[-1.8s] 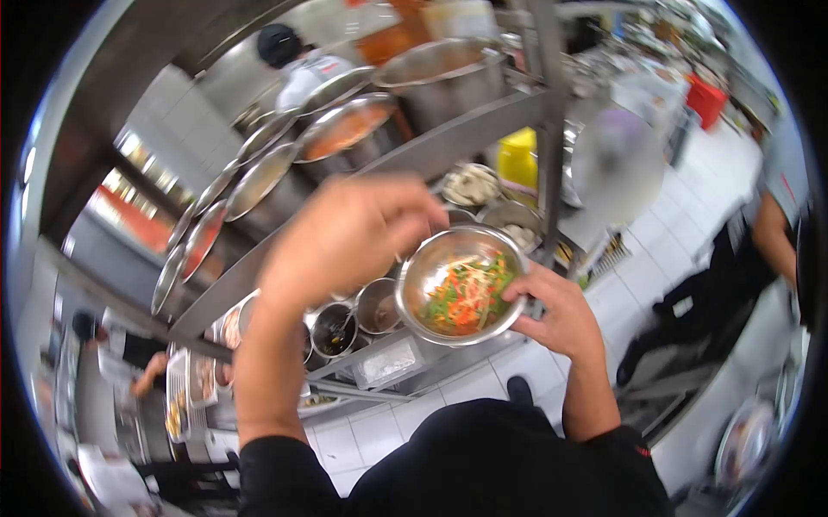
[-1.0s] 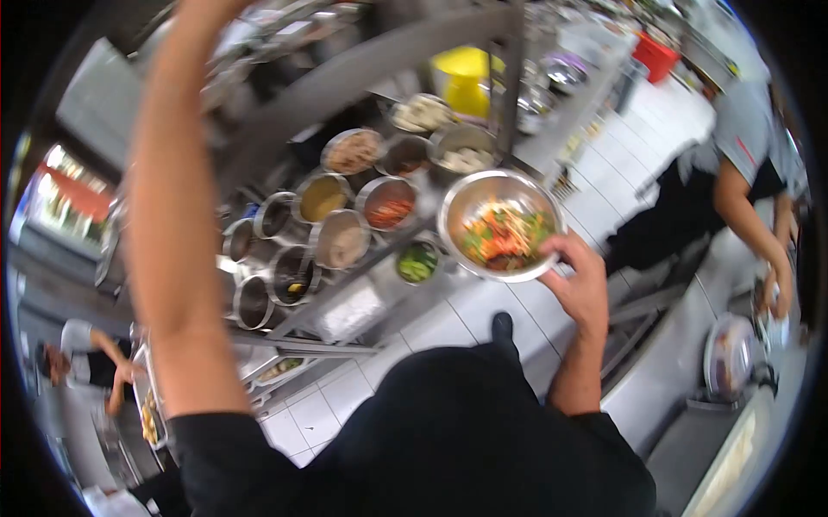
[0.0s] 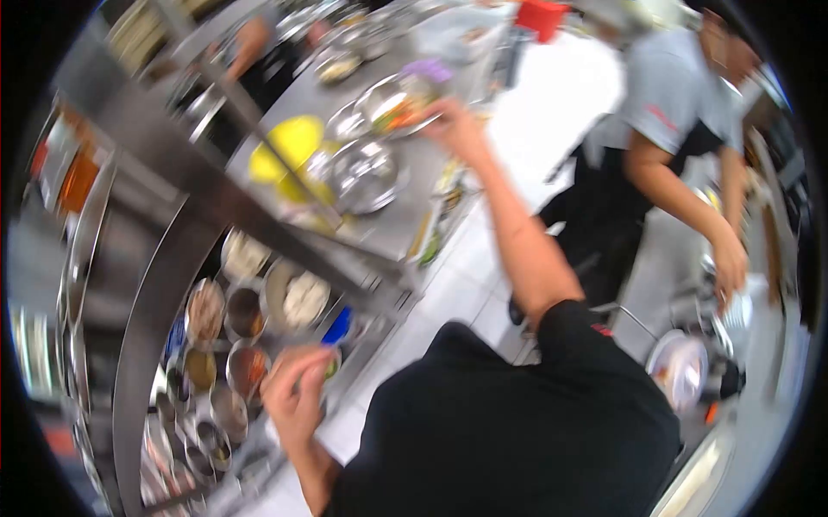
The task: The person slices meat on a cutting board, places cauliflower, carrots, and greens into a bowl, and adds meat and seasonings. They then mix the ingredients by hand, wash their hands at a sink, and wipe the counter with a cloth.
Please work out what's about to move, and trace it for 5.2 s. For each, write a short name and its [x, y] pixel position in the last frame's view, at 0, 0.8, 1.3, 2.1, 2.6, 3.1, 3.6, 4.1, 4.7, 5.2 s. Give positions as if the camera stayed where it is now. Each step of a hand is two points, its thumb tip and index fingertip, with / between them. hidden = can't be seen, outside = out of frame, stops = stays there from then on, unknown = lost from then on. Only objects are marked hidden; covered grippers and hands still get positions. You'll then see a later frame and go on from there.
small steel bowl of chopped vegetables: [399, 105] [372, 70] [372, 70] hidden hidden hidden hidden hidden hidden hidden
steel mixing bowl: [362, 176] [362, 176] [369, 172] [319, 483] outside outside [160, 509] [160, 505] [158, 507] outside
left hand: [320, 363]/[324, 357] [422, 171]/[416, 164] [420, 198]/[415, 197] [309, 513]/[300, 476] outside outside outside/[167, 516] outside/[166, 514] stops
right hand: [421, 131]/[426, 116] [355, 103]/[359, 99] [350, 148]/[339, 137] [290, 430]/[271, 418] outside outside [160, 460]/[143, 444] [160, 461]/[154, 451] [155, 463]/[149, 455] [161, 462]/[155, 456]

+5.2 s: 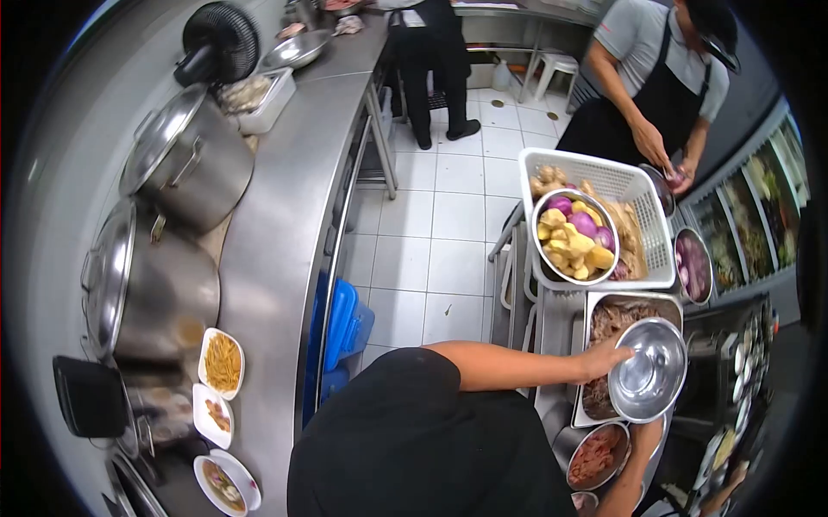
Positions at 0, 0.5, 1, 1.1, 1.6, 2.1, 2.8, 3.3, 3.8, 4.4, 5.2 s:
steel mixing bowl: [647, 370] [639, 373] [647, 374] [654, 374] [669, 399] [662, 419] [662, 414] [658, 389] [659, 388] [664, 417] [663, 435]
handful of raw meat slices: hidden [658, 426] [670, 435] [673, 435] [706, 442] [646, 429] [652, 417] [651, 395] [650, 394] [655, 422] [654, 439]
left hand: [634, 350]/[642, 329] [627, 357]/[629, 359] [642, 354]/[642, 349] [649, 353]/[648, 347] [679, 373]/[671, 369] [673, 393]/[663, 398] [670, 389]/[663, 391] [660, 359]/[658, 357] [661, 360]/[660, 358] [673, 390]/[670, 387] [674, 403]/[665, 410]
right hand: [639, 412]/[650, 404] [654, 423]/[658, 420] [660, 435]/[668, 429] [662, 435]/[669, 429] [689, 439]/[704, 430] [658, 429]/[660, 415] [647, 429]/[648, 418] [643, 437]/[654, 434] [660, 445]/[658, 441] [674, 424]/[684, 417] [701, 440]/[713, 421]

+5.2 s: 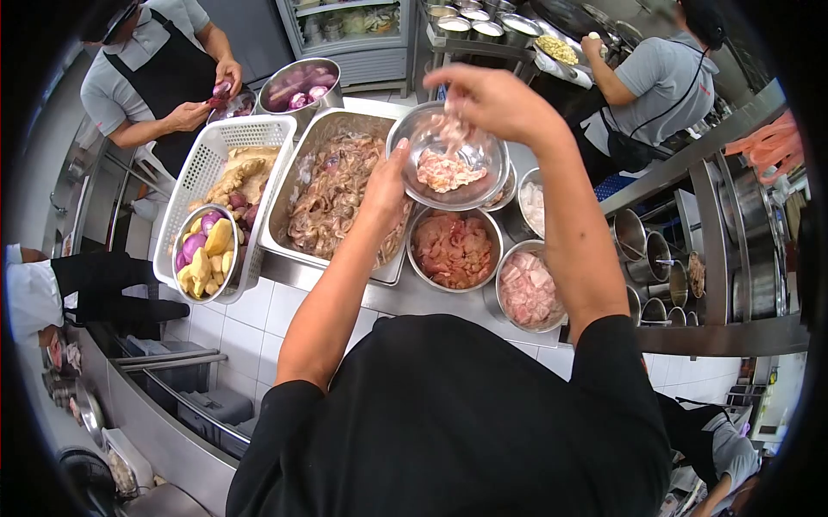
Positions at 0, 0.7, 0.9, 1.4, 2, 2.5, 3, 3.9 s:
steel mixing bowl: [446, 155] [459, 155] [457, 158] [437, 185] [448, 252] [612, 443] [670, 429] [749, 314]
handful of raw meat slices: [448, 169] [454, 164] [450, 170] [424, 197] [444, 260] [601, 434] [660, 423] [745, 313]
left hand: [401, 143]/[413, 153] [414, 135]/[425, 135] [415, 139]/[425, 136] [390, 163]/[407, 165] [392, 215]/[423, 209] [628, 421]/[620, 412] [680, 403]/[673, 392] [729, 346]/[727, 335]
right hand: [454, 103]/[434, 83] [488, 141]/[478, 127] [494, 179]/[484, 162] [497, 125]/[499, 115] [569, 290]/[585, 267] [629, 471]/[633, 468] [670, 451]/[677, 443] [750, 332]/[754, 324]

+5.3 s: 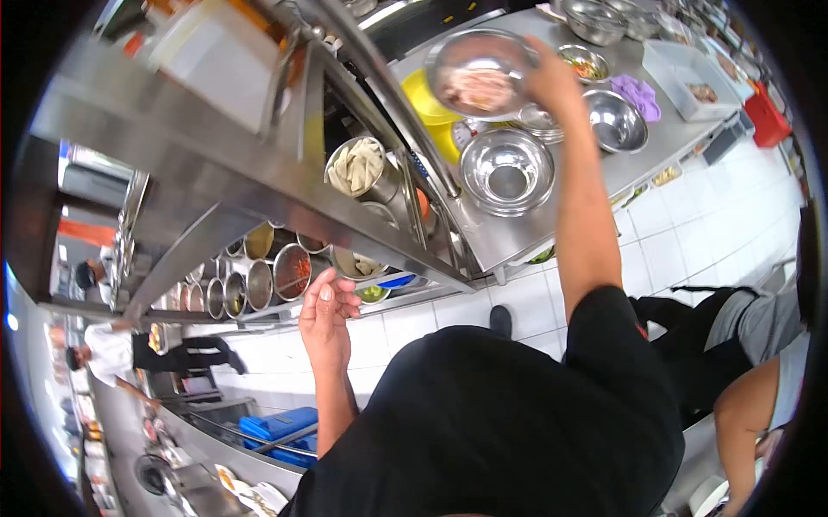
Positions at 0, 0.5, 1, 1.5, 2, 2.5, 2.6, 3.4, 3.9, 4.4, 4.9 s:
steel mixing bowl: [483, 74] [349, 351] [267, 380] [300, 366] [313, 373] [324, 380] [322, 380] [300, 363] [288, 348] [337, 316] [412, 342]
handful of raw meat slices: [477, 88] [368, 348] [276, 391] [305, 358] [329, 289] [321, 293] [315, 297] [287, 315] [299, 353] [331, 314] [411, 332]
left hand: [327, 290]/[333, 272] [305, 367]/[313, 311] [243, 384]/[257, 371] [288, 383]/[299, 376] unknown
right hand: [532, 74]/[528, 34] [403, 336]/[392, 286] [274, 398]/[265, 390] [293, 362]/[293, 358] [319, 282]/[312, 271] [313, 298]/[306, 288] [310, 309]/[306, 298] [287, 324]/[278, 317] [295, 360]/[288, 349] [321, 316]/[330, 311] [400, 346]/[413, 324]

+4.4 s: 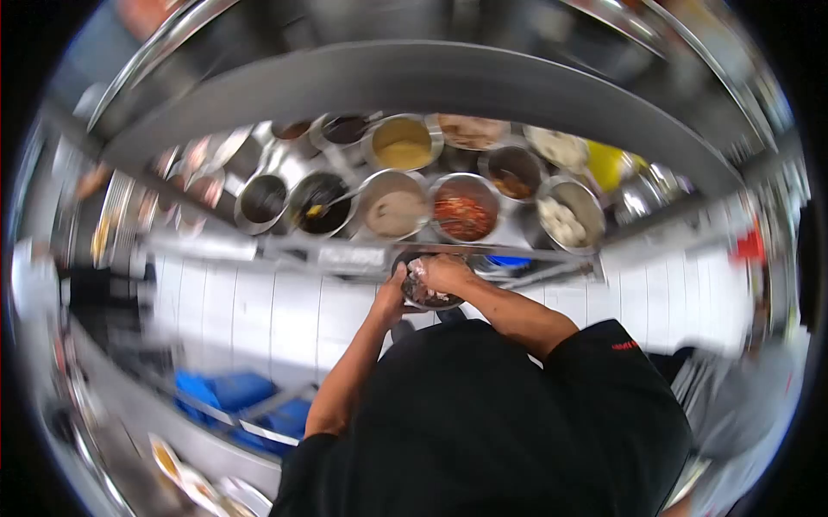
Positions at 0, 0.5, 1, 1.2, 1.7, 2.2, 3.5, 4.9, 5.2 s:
steel mixing bowl: [430, 278] [538, 330] [667, 325] [692, 320] [723, 286] [726, 242] [713, 159] [704, 151] [678, 123]
handful of raw meat slices: [418, 274] [508, 317] [647, 303] [664, 309] [706, 268] [705, 224] [692, 148] [675, 143] [665, 123]
left hand: [399, 264]/[415, 268] [528, 300]/[524, 306] [661, 299]/[646, 296] [690, 297]/[678, 286] [721, 265]/[707, 260] [720, 222]/[709, 221] [706, 145]/[691, 135] [695, 134]/[686, 133] [667, 111]/[661, 112]
right hand: [418, 273]/[423, 269] [506, 329]/[520, 309] [650, 312]/[654, 312] [667, 321]/[676, 310] [711, 273]/[713, 269] [713, 228]/[714, 225] [699, 152]/[699, 146] [687, 148]/[683, 140] [706, 128]/[701, 115]

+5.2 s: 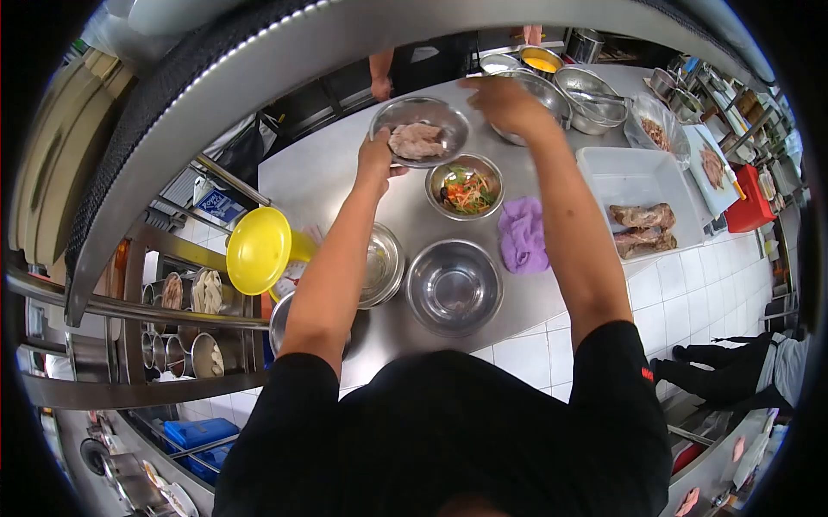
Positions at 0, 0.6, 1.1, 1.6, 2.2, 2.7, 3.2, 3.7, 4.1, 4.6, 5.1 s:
steel mixing bowl: [419, 132] [396, 157] [195, 420] hidden hidden hidden hidden hidden hidden hidden hidden
left hand: [385, 128]/[393, 132] [389, 176]/[395, 154] [201, 500]/[199, 475] [200, 504]/[197, 491] [150, 461]/[150, 453] [114, 439]/[115, 433] [106, 419]/[108, 415] [99, 416]/[101, 413] [90, 381]/[92, 378] [84, 346]/[86, 343] [78, 317]/[79, 315]
right hand: [467, 107]/[460, 84] [495, 271]/[488, 237] [242, 469]/[235, 457] [192, 448]/[194, 443] [155, 427]/[160, 425] [132, 411]/[135, 408] [127, 405]/[129, 404] [125, 386]/[127, 383] [124, 359]/[126, 356] [107, 327]/[109, 325] [118, 296]/[120, 296]

